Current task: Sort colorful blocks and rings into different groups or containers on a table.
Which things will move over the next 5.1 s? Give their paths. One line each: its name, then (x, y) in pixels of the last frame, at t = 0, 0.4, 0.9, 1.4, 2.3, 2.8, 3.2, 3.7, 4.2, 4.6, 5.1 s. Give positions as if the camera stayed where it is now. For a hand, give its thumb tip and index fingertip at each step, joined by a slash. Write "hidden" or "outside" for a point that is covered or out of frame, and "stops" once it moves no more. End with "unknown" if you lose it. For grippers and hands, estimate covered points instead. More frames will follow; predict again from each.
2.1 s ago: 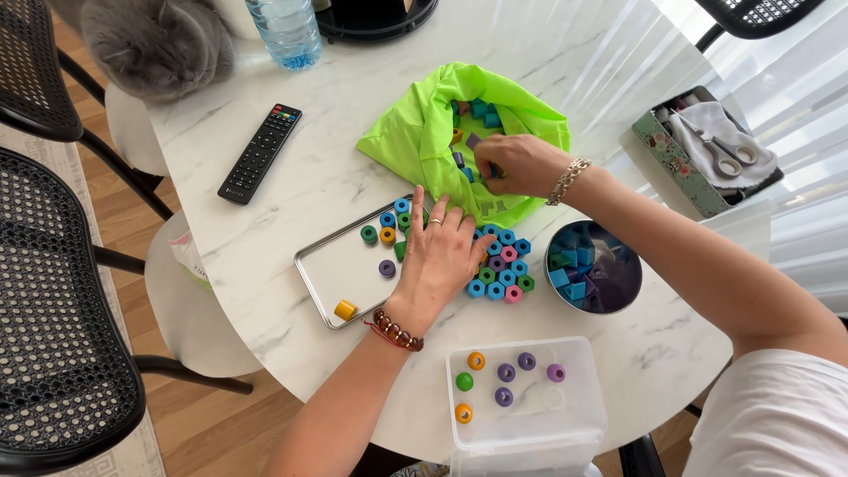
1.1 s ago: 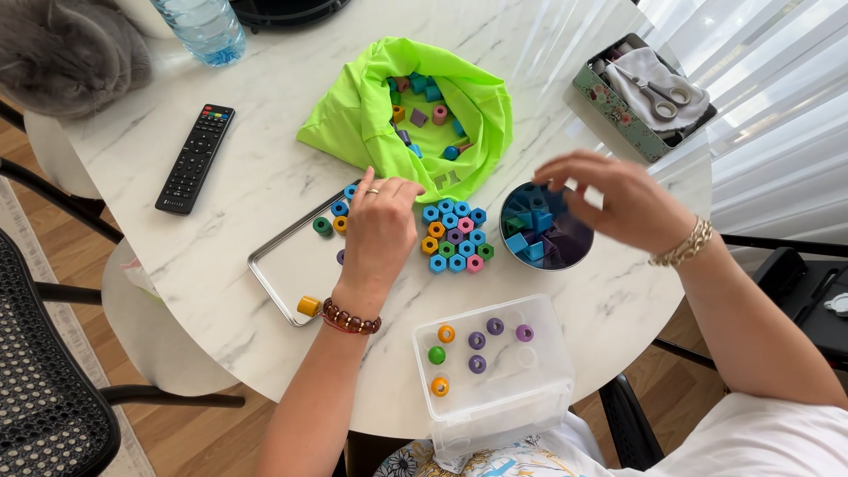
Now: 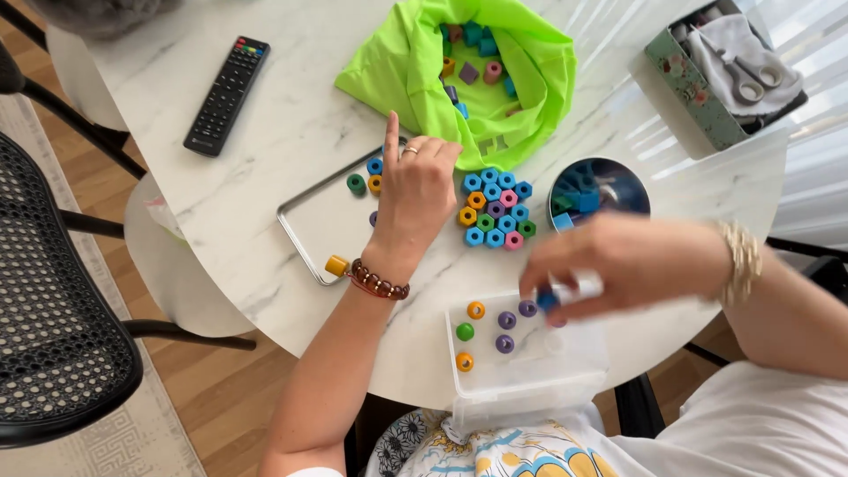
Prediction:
blue round bead: (547, 299) (510, 321) stops
handful of colorful blocks: hidden hidden hidden hidden hidden (451, 80) (505, 31) (458, 163) (461, 204) (465, 210) (400, 213)
blue hexagonal bead: hidden hidden hidden hidden hidden hidden hidden hidden (445, 191) (456, 198) (534, 172)
green cylinder bead: hidden hidden hidden hidden hidden hidden hidden hidden (465, 215) (430, 221) (391, 227)
left hand: (445, 165)/(455, 149) (449, 169)/(462, 150) (479, 173)/(472, 149) (477, 175)/(471, 156) (462, 174)/(463, 169) (472, 174)/(466, 167) (469, 154)/(470, 142) (410, 134)/(449, 133) (414, 156)/(448, 152) (420, 152)/(455, 145) (392, 169)/(404, 158)
right hand: (560, 307)/(532, 293) (575, 247)/(551, 226) (520, 90)/(534, 102) (506, 106)/(522, 76) (441, 100)/(438, 37) (445, 94)/(450, 72) (476, 17)/(480, 15) (438, 157)/(439, 154) (469, 183)/(451, 171) (446, 206)/(454, 172) (530, 186)/(528, 160)

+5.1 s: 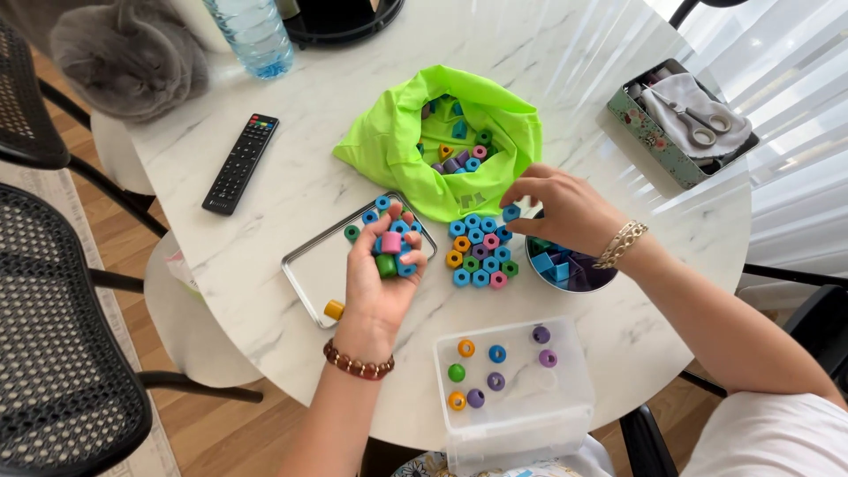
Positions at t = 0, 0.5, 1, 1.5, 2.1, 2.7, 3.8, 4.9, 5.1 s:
handful of colorful blocks: (394, 252) (421, 254) (440, 270) (426, 262) (427, 266) (310, 316) (352, 278) hidden hidden
blue hexagonal bead: (399, 228) (429, 231) (456, 223) (515, 210) (510, 215) (504, 222) stops
pink cylinder bead: (391, 242) (422, 249) (442, 263) (430, 251) (441, 244) (363, 260) (293, 267) stops
green cylinder bead: (386, 265) (412, 269) (431, 280) (418, 272) (420, 275) (309, 327) (372, 285) (359, 272) (359, 272)
blue cylinder bead: hidden hidden hidden hidden hidden hidden (380, 252) (334, 235) (334, 235)
blue cylinder bead: hidden hidden hidden hidden hidden (296, 309) (335, 272) (318, 261) (333, 263)
blue cylinder bead: hidden hidden hidden hidden hidden hidden (354, 278) (397, 240) (405, 232)
left hand: (385, 214)/(396, 204) (416, 221)/(431, 205) (438, 221)/(459, 225) (408, 217)/(432, 218) (405, 219)/(432, 227) (269, 280)/(294, 297) (301, 263)/(333, 251) (305, 249)/(307, 231) (358, 267)/(341, 235)
right hand: (509, 224)/(506, 201) (510, 206)/(509, 211) (458, 241)/(451, 213) (515, 210)/(520, 207) (448, 255)/(438, 236) (365, 270)/(363, 252) (378, 275)/(373, 244) (401, 229)/(387, 231) (431, 224)/(416, 229)

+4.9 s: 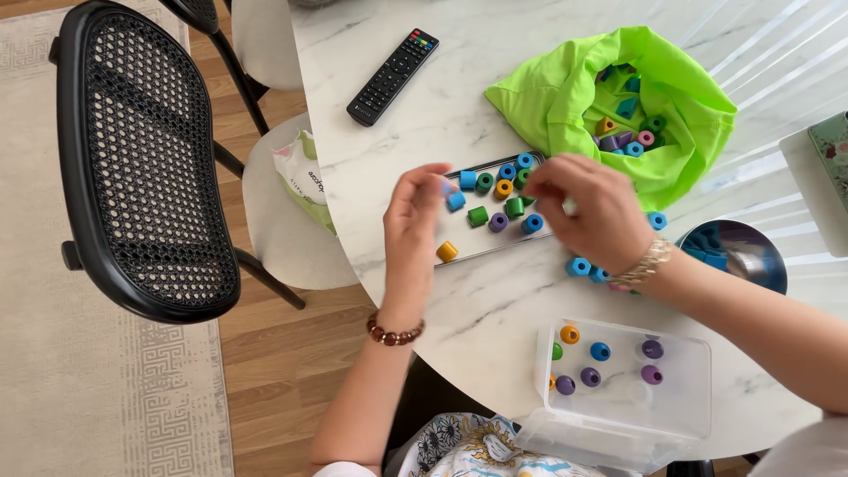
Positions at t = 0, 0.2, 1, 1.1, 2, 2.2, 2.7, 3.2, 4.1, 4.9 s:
blue cylinder bead: (535, 203) (549, 197) hidden hidden hidden hidden hidden (588, 214) stops
handful of purple, blue and yellow blocks: hidden hidden hidden hidden (618, 131) (641, 122) (602, 210) (571, 249) (463, 250) (461, 256)
blue chunky bead: hidden hidden hidden hidden hidden hidden (615, 226) (654, 285) hidden hidden
purple cylinder bead: hidden hidden hidden hidden hidden hidden (589, 190) (563, 230) (464, 239) (440, 223)
blue hexagonal bead: hidden hidden hidden hidden hidden hidden (608, 206) (582, 252) (461, 257) (468, 247)
yellow cube block: hidden hidden hidden hidden hidden hidden (582, 214) (553, 255) hidden (455, 261)
left hand: (447, 184)/(449, 166) (476, 219)/(472, 181) (566, 169)/(593, 136) (562, 167)/(579, 151) (610, 150)/(606, 142) (607, 110)/(598, 109) (572, 164)/(617, 166) (552, 203)/(583, 215) (453, 212)/(468, 203) (455, 218)/(473, 216)
right hand: (543, 194)/(529, 191) (579, 198)/(562, 199) (588, 156)/(594, 120) (575, 156)/(583, 116) (594, 124)/(597, 117) (615, 108)/(615, 99) (689, 183)/(647, 172) (639, 297)/(661, 268) (487, 236)/(482, 212) (474, 232)/(468, 218)

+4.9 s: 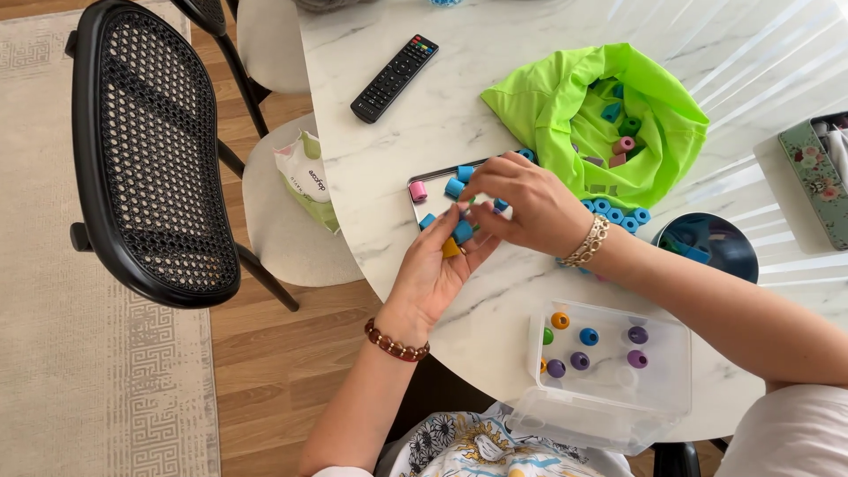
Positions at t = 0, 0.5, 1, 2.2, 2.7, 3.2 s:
lime green fabric bag: (599, 119) (599, 119) (599, 119) (599, 119) (587, 104) (578, 115)
blue hexagonal bead: (462, 231) (510, 207) (617, 249) hidden hidden hidden
yellow cube block: (450, 246) (461, 257) (514, 250) (693, 247) stops
left hand: (451, 203)/(468, 202) (466, 214)/(487, 202) (528, 237)/(550, 207) (621, 194)/(627, 180) (598, 164)/(585, 158) (557, 171)/(572, 160)
right hand: (468, 214)/(463, 201) (517, 231)/(519, 196) (613, 259)/(614, 239) (820, 211)/(823, 205) (632, 137)/(622, 141) (614, 153)/(612, 141)

